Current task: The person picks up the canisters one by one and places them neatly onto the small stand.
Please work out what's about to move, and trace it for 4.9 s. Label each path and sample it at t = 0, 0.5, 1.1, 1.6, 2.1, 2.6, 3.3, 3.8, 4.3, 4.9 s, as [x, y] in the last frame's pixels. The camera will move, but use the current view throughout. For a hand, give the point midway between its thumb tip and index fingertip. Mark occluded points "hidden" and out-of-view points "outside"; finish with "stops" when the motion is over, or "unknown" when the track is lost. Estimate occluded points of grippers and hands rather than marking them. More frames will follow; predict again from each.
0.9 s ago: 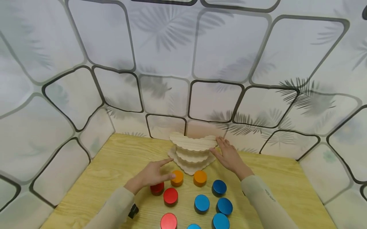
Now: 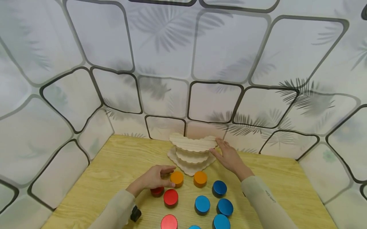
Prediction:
orange round canister: [177, 179] [177, 179] [177, 179] [176, 178] [178, 167] [181, 154] [194, 144] [200, 140] [206, 139] [209, 137]
left hand: [175, 175] [176, 176] [177, 178] [177, 177] [180, 166] [183, 154] [197, 145] [203, 142] [209, 140] [212, 139]

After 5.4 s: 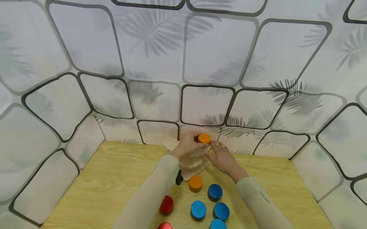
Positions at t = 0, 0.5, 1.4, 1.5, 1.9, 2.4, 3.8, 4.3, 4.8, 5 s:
left hand: [207, 141] [207, 141] [193, 139] [190, 140] [176, 146] [163, 160] [151, 180] [153, 187] [155, 191] [156, 193]

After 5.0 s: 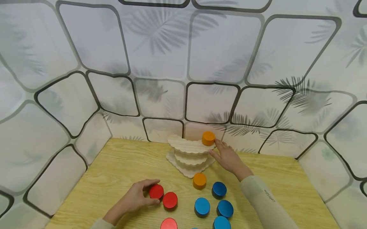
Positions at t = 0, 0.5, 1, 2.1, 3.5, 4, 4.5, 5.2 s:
red round canister: [157, 192] [157, 189] [161, 174] [177, 149] [193, 142] [195, 141] stops
left hand: [161, 190] [161, 188] [164, 172] [179, 147] [195, 140] [198, 139] stops

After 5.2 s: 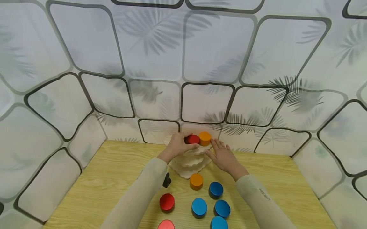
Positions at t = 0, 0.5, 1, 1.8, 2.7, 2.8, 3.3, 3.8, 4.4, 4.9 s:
left hand: [196, 138] [193, 140] [182, 148] [173, 175] [170, 193] [170, 194] [169, 196] [170, 199] stops

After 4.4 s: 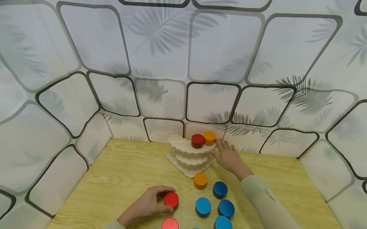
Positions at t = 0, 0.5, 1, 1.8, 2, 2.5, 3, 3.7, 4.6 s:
red round canister: [171, 200] [171, 200] [171, 198] [174, 162] [175, 158] [178, 149] [183, 143] [184, 141] [184, 140]
left hand: [175, 199] [174, 198] [175, 197] [176, 161] [177, 156] [180, 147] [185, 142] [185, 138] [186, 137]

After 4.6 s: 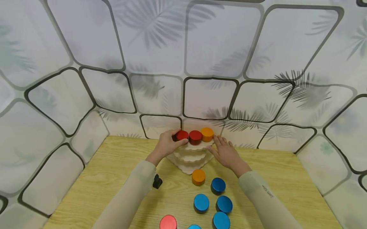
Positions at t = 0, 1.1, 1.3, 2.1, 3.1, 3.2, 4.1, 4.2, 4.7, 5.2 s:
left hand: [184, 134] [184, 134] [182, 134] [174, 152] [173, 198] [173, 201] [174, 219] stops

